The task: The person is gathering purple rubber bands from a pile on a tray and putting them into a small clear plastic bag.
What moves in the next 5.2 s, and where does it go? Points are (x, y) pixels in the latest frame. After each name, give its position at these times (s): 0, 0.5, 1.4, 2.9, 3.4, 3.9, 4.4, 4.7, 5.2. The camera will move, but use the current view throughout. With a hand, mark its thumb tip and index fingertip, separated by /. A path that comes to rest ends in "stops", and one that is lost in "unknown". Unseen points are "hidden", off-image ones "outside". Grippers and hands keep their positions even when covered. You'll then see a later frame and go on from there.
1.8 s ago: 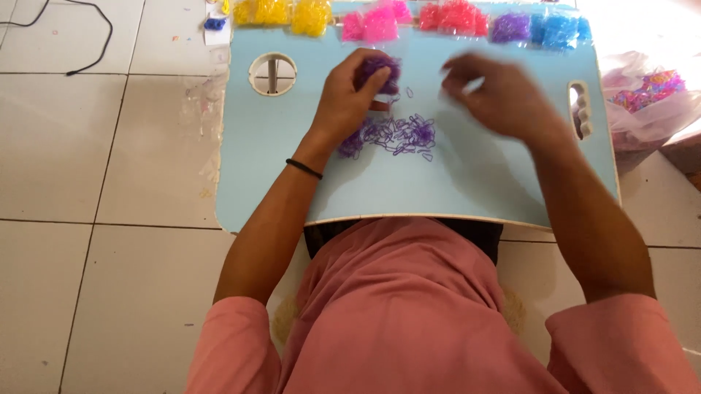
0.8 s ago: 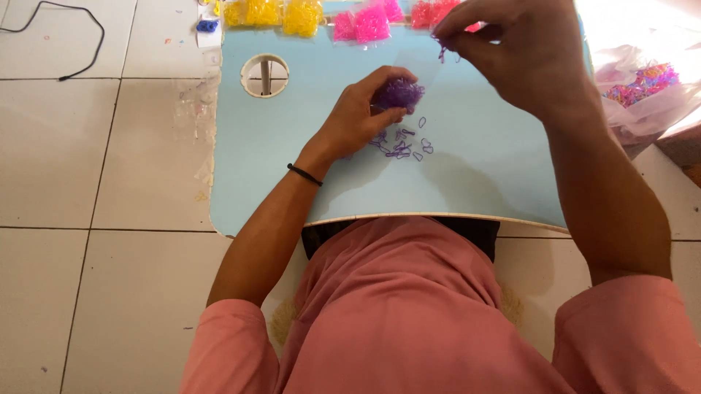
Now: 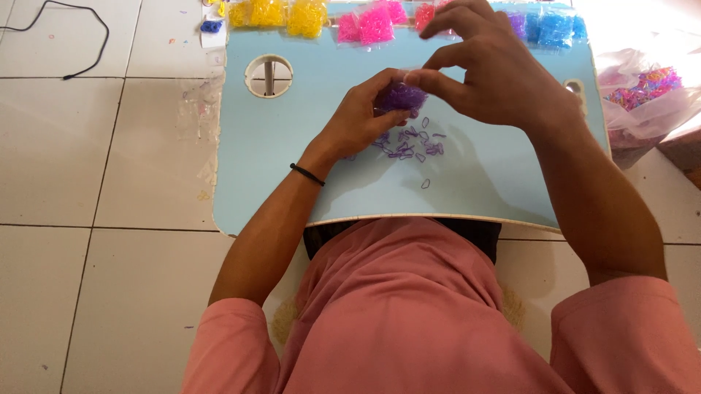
small clear bag of purple rubber bands: (402, 97) (389, 79) (343, 41) (363, 61) (395, 88) (406, 101) (413, 107) (408, 110) (399, 101)
pile of loose purple rubber bands: (405, 142) (405, 142) (348, 133) (376, 135) (388, 136) stops
left hand: (410, 115)/(416, 82) (396, 99)/(401, 65) (355, 53)/(346, 23) (375, 69)/(370, 43) (401, 95)/(396, 73) (396, 82)/(393, 73) (395, 88)/(399, 81) (401, 88)/(397, 90) (391, 86)/(389, 86)
right hand: (411, 81)/(424, 75) (447, 45)/(449, 27) (360, 139)/(344, 137) (393, 135)/(393, 129) (407, 80)/(409, 74) (413, 78)/(415, 75) (416, 86)/(419, 88) (412, 90)/(416, 92) (423, 86)/(427, 87)

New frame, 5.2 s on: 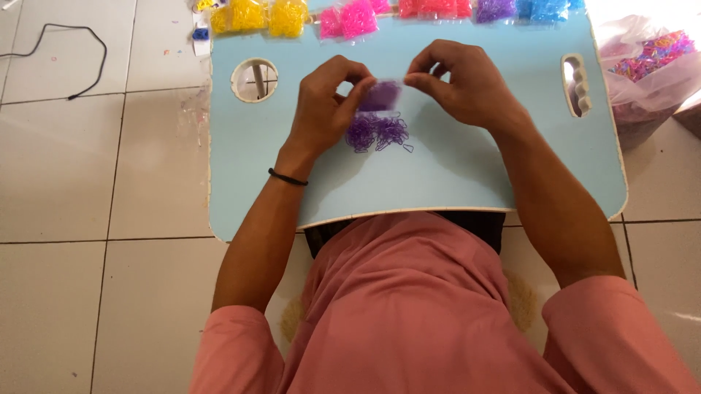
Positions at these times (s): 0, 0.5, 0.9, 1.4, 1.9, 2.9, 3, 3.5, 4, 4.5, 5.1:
small clear bag of purple rubber bands: (381, 95) (397, 100) (408, 69) (389, 77) (424, 54) (485, 14) stops
left hand: (370, 80)/(368, 81) (379, 82)/(377, 82) (406, 97)/(383, 58) (381, 73)/(373, 57) (353, 57)/(348, 43) (233, 200)/(215, 186) (232, 198)/(224, 188) (208, 189)/(211, 187) (211, 202)/(212, 181) (206, 180)/(206, 187) (299, 99)/(304, 97)
right hand: (407, 77)/(411, 77) (395, 83)/(400, 82) (405, 58)/(415, 60) (401, 62)/(404, 50) unknown

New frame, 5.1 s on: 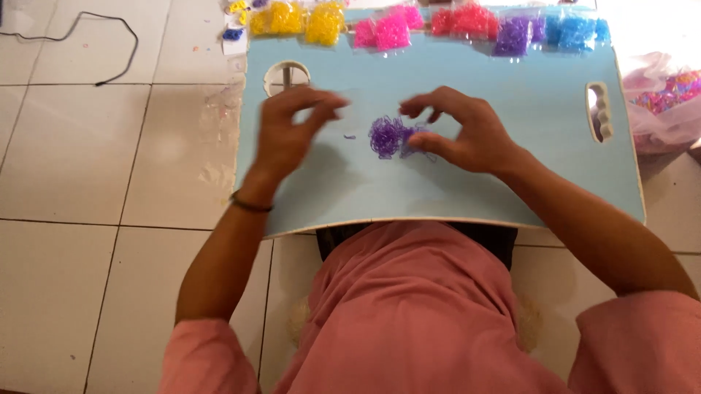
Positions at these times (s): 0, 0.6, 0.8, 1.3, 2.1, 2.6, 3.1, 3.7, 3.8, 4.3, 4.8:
small clear bag of purple rubber bands: (346, 107) (393, 60) (401, 76) (405, 92) (409, 105) (407, 96) (413, 120) (410, 120) (401, 111) (349, 72) (337, 65)
left hand: (335, 103)/(340, 102) (405, 73)/(398, 65) (411, 70)/(413, 70) (404, 89)/(396, 88) (408, 103)/(413, 94) (404, 96)/(402, 75) (408, 101)/(410, 106) (406, 116)/(408, 110) (404, 113)/(400, 103) (373, 79)/(363, 74) (365, 66)/(352, 56)
right hand: (409, 142)/(406, 105) (419, 94)/(419, 101) (423, 93)/(424, 93) (416, 94)/(420, 94) (412, 118)/(409, 112) (424, 114)/(409, 87) (399, 164)/(400, 136) (397, 150)/(398, 138) (409, 134)/(400, 118) (369, 166)/(374, 102) (376, 154)/(367, 139)

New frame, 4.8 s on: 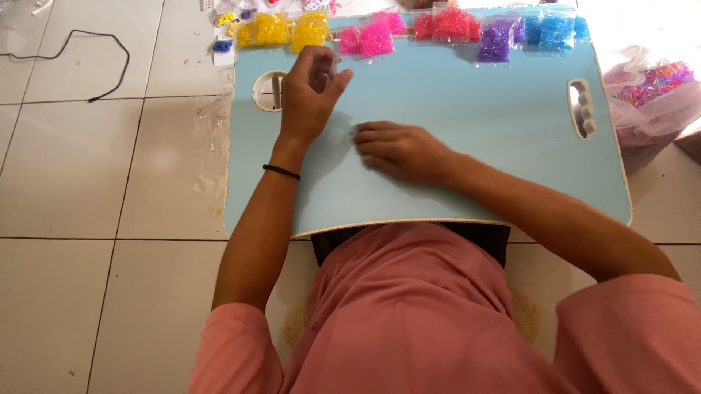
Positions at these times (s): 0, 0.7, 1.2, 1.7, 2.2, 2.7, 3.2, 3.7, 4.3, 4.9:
small clear bag of purple rubber bands: (322, 73) (354, 96) (368, 106) (364, 110) (383, 114) (402, 89) (362, 99) (342, 100) (355, 102) (364, 106)
left hand: (349, 72)/(336, 64) (378, 107)/(367, 90) (389, 119)/(379, 99) (392, 121)/(382, 100) (393, 141)/(395, 115) (383, 115)/(371, 109) (389, 107)/(378, 77) (359, 78)/(342, 58) (386, 110)/(375, 72) (395, 123)/(387, 81)
right hand: (365, 159)/(355, 144) (395, 138)/(391, 138) (386, 93)/(383, 87) (372, 96)/(370, 97) (407, 90)/(399, 86) (421, 55)/(415, 56) (377, 71)/(381, 70) (409, 165)/(393, 135) (406, 92)/(402, 83) (371, 85)/(369, 81)

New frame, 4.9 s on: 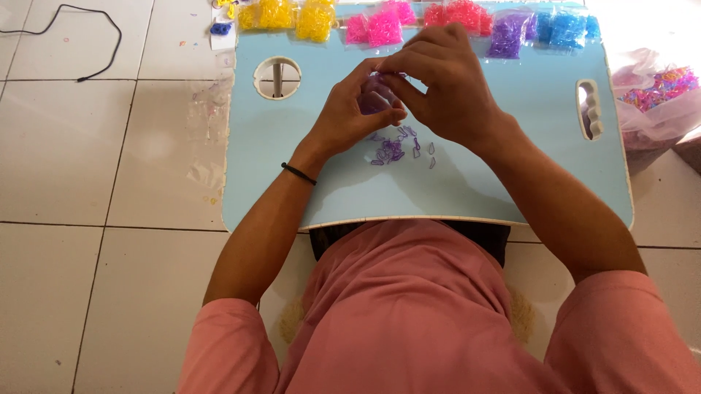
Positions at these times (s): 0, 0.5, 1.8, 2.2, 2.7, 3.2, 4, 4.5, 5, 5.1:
small clear bag of purple rubber bands: (375, 96) (373, 95) (317, 59) (331, 64) (329, 65) (336, 68) (378, 104) (386, 109) (365, 86) (350, 79)
pile of loose purple rubber bands: (393, 148) (393, 148) (392, 153) (406, 142) (401, 157) (405, 154) (413, 151) stops
left hand: (406, 116)/(399, 72) (404, 112)/(397, 69) (339, 47)/(316, 15) (348, 54)/(330, 18) (352, 55)/(331, 17) (359, 61)/(340, 21) (402, 118)/(398, 50) (411, 125)/(409, 54) (389, 97)/(366, 27) (377, 82)/(348, 16)
right hand: (383, 75)/(382, 70) (406, 59)/(405, 54) (394, 171)/(378, 152) (362, 179)/(349, 153) (396, 181)/(408, 119) (385, 170)/(373, 155) (427, 95)/(422, 88) (396, 84)/(397, 82) (420, 82)/(416, 66) (411, 98)/(408, 73)

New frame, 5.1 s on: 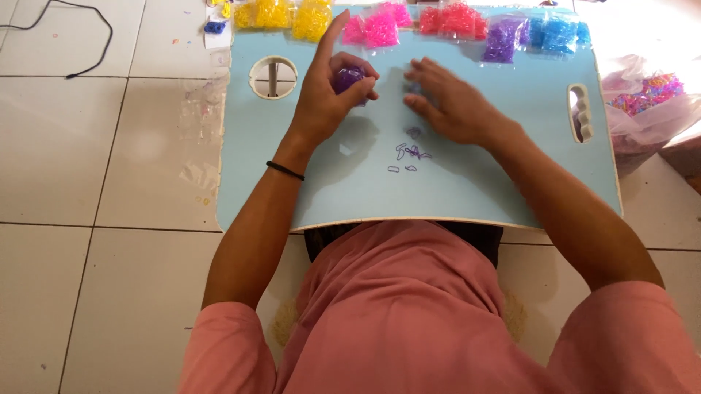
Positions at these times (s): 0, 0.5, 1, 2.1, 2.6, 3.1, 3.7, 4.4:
small clear bag of purple rubber bands: (349, 79) (356, 82) (359, 83) (382, 107) (374, 95) (377, 98) (390, 116) (398, 102)
pile of loose purple rubber bands: (411, 153) (411, 153) (411, 153) (411, 153) (411, 153) (408, 128) (404, 88) hidden
left hand: (376, 83)/(348, 17) (379, 82)/(354, 17) (380, 86)/(359, 21) (406, 125)/(401, 48) (397, 107)/(378, 34) (396, 106)/(381, 34) (411, 133)/(409, 54) (414, 122)/(394, 43)
right hand: (410, 99)/(407, 74) (412, 176)/(396, 165) (459, 176)/(434, 173) (398, 74)/(393, 75) (464, 163)/(452, 139) (482, 179)/(461, 186) (417, 82)/(407, 82) (415, 81)/(416, 79)

